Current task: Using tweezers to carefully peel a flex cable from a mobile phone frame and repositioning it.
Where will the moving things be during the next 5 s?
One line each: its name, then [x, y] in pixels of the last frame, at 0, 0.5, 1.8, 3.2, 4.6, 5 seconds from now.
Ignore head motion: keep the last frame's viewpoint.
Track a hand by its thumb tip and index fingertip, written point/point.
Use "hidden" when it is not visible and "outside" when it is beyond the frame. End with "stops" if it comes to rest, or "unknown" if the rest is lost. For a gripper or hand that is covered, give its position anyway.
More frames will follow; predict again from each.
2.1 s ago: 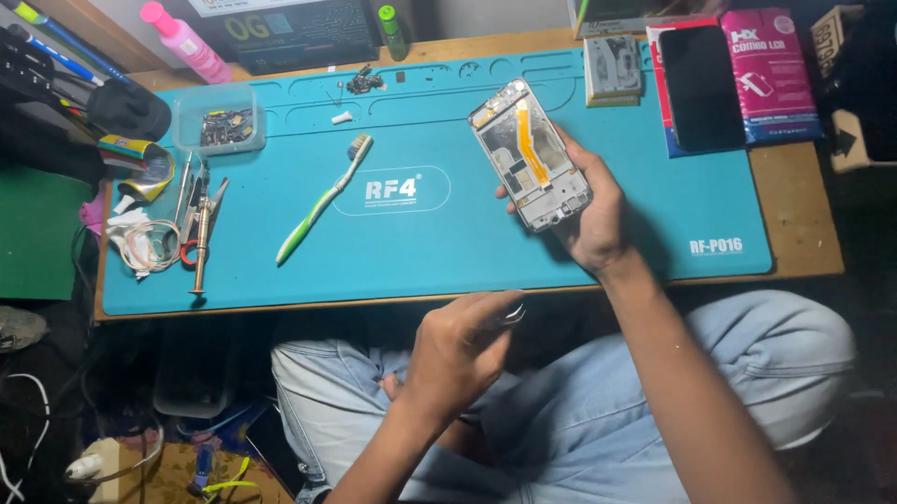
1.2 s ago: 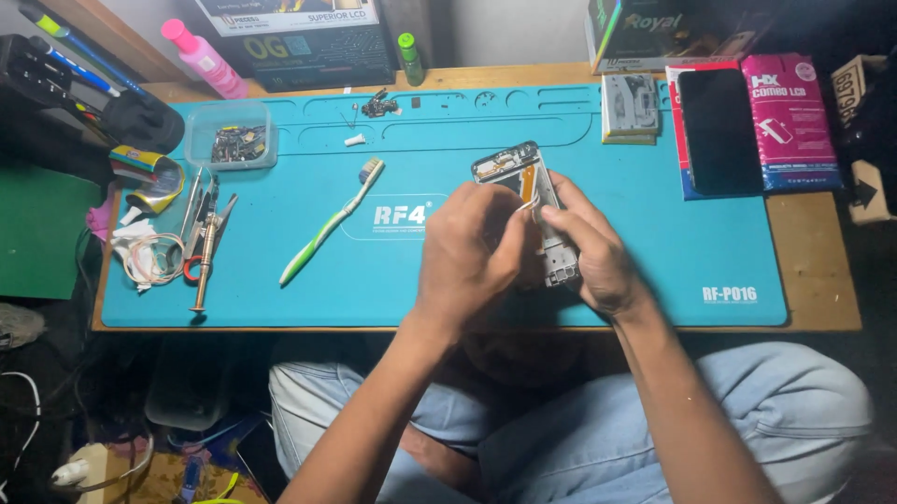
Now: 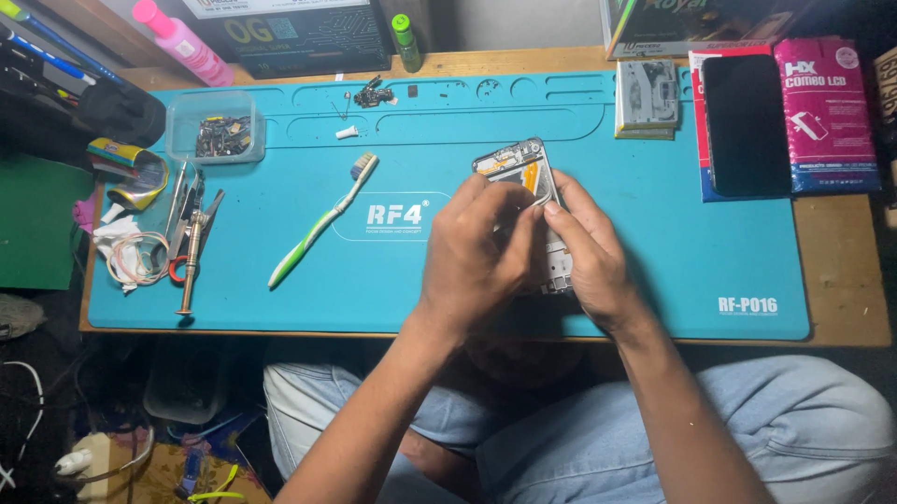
phone frame with orange flex cable: [533, 216] [536, 210] [547, 198] [552, 211] stops
curved metal tweezers: [537, 204] [541, 201] hidden [467, 278] [482, 249] [483, 247]
left hand: [535, 209]/[530, 206] [538, 213]/[533, 204] [519, 385]/[509, 383] [458, 288]/[472, 272] [493, 251]/[483, 253] [493, 248]/[484, 254]
right hand: [551, 206]/[529, 166] [554, 205]/[533, 164] [594, 202]/[556, 137] [546, 223]/[558, 170] [515, 244]/[572, 152] [517, 241]/[580, 151]

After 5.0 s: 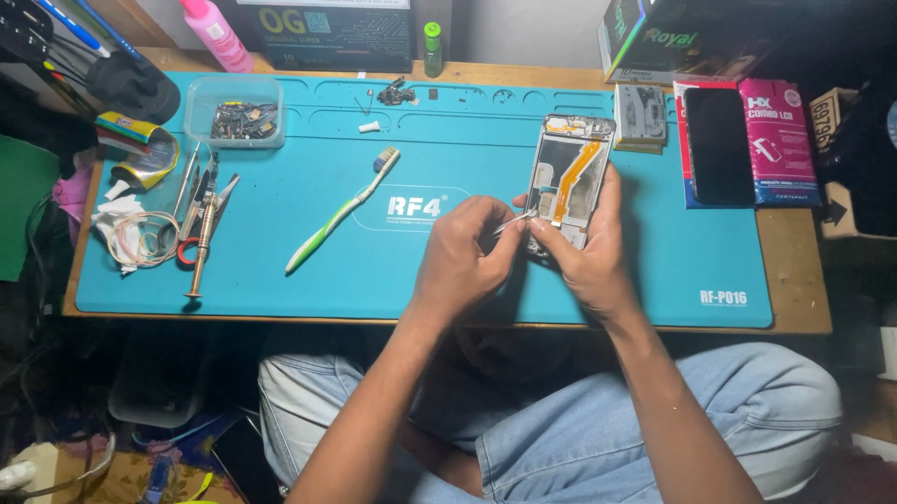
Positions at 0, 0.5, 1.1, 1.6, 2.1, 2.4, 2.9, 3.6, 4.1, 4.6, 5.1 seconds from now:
curved metal tweezers: [510, 223] [512, 221] [501, 214] [504, 221] [509, 216] [507, 217] [506, 219] [505, 219] [504, 219] [505, 219] [491, 210]
left hand: [520, 223]/[511, 230] [517, 221]/[511, 226] [509, 214]/[504, 224] [518, 217]/[507, 228] [518, 216]/[506, 229] [517, 215]/[507, 228] [519, 215]/[505, 229] [515, 213]/[503, 227] [518, 216]/[505, 229] [517, 215]/[502, 226] [519, 216]/[499, 211]
right hand: [537, 220]/[592, 145] [534, 218]/[591, 145] [538, 206]/[584, 138] [534, 214]/[582, 140] [530, 214]/[584, 140] [531, 214]/[581, 141] [533, 213]/[586, 139] [528, 209]/[583, 138] [531, 212]/[583, 139] [525, 211]/[577, 140] [530, 225]/[568, 148]

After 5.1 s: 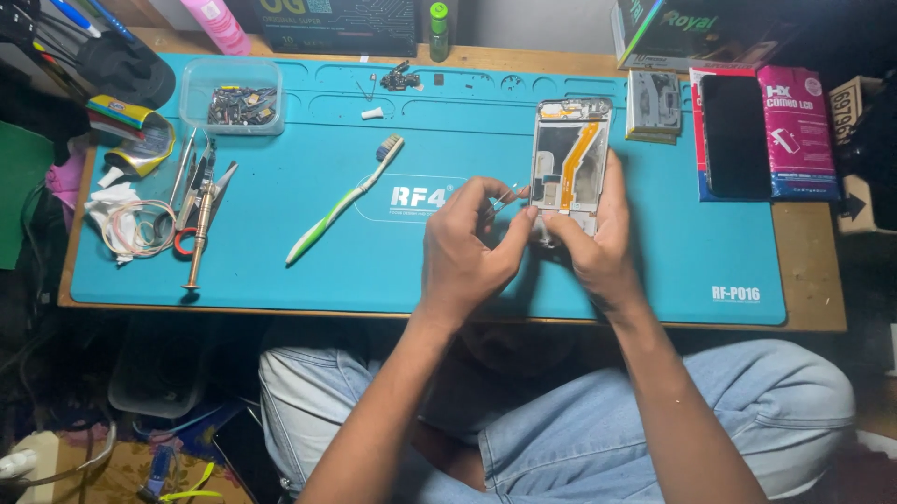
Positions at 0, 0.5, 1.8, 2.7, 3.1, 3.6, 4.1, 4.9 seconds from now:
phone frame with orange flex cable: [569, 171] [555, 179] [578, 182] [577, 180] [585, 180] [579, 181] [582, 178] [572, 180]
curved metal tweezers: [502, 202] [518, 203] [482, 185] [509, 194] [482, 199] [468, 190] [471, 192] [522, 219]
left hand: [530, 209]/[510, 204] [533, 214]/[527, 207] [479, 194]/[484, 194] [510, 198]/[509, 204] [490, 198]/[477, 189] [477, 191]/[479, 186] [483, 194]/[481, 183] [531, 221]/[521, 225]
right hand: [542, 218]/[584, 137] [581, 182]/[560, 126] [624, 187]/[572, 149] [620, 183]/[573, 148] [554, 205]/[583, 160] [552, 210]/[580, 159] [556, 211]/[581, 156] [539, 216]/[568, 157]

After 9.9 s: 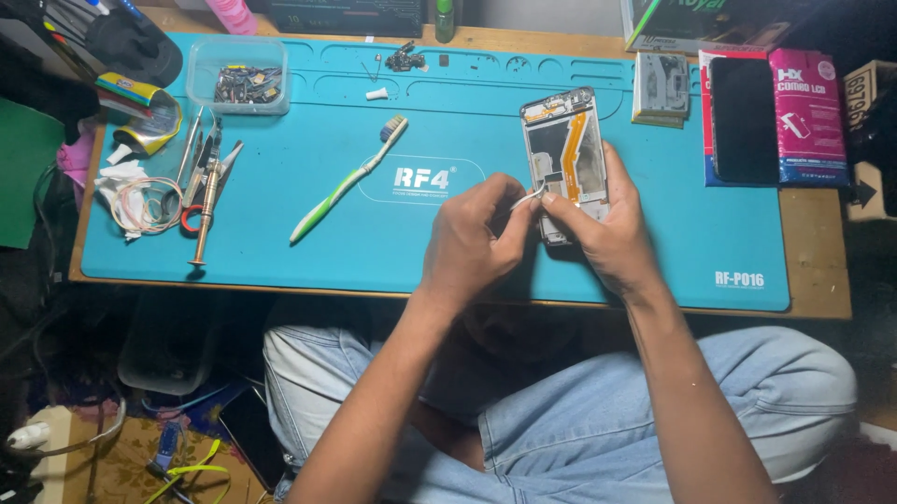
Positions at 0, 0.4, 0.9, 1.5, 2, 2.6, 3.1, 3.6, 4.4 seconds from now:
phone frame with orange flex cable: [566, 167] [565, 165] [570, 165] [550, 165] [552, 166] [544, 169] [554, 167] [545, 170] [540, 169]
curved metal tweezers: [526, 200] [528, 197] [500, 184] [512, 183] [513, 186] [521, 188] [508, 186] [526, 189] [518, 180]
left hand: [532, 199]/[520, 208] [530, 199]/[521, 207] [511, 178]/[508, 190] [527, 187]/[526, 183] [518, 196]/[521, 181] [515, 198]/[517, 181] [514, 193]/[517, 184] [520, 201]/[521, 184] [508, 198]/[511, 174]
right hand: [540, 205]/[566, 138] [539, 201]/[565, 138] [547, 196]/[567, 140] [585, 187]/[563, 130] [575, 186]/[555, 122] [571, 186]/[552, 127] [585, 181]/[571, 129] [561, 187]/[545, 132] [562, 185]/[549, 133]

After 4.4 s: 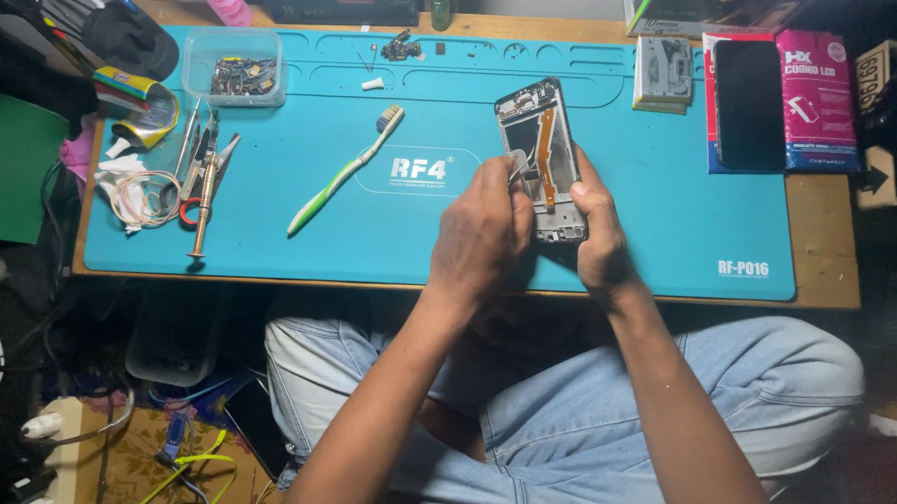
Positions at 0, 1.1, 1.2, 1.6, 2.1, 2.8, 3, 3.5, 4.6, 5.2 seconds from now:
phone frame with orange flex cable: [541, 161] [623, 130] [626, 129] [623, 134] [612, 135] [614, 133] [599, 137] [566, 138] [561, 144] [556, 157]
curved metal tweezers: [520, 172] [500, 189] [500, 188] [479, 182] [496, 172] [541, 259] [535, 214] [557, 178] [550, 186] [556, 189]
left hand: [509, 190]/[513, 166] [488, 205]/[495, 178] [487, 200]/[501, 179] [497, 190]/[493, 173] [514, 172]/[517, 177] [556, 268]/[567, 265] [536, 223]/[549, 206] [569, 178]/[560, 180] [562, 186]/[548, 190] [559, 191]/[546, 195]
right hand: [563, 178]/[551, 123] [666, 148]/[598, 126] [670, 145]/[601, 127] [664, 149]/[596, 132] [656, 149]/[585, 135] [658, 150]/[602, 115] [644, 151]/[608, 109] [586, 184]/[587, 113] [575, 187]/[578, 120] [567, 196]/[565, 135]

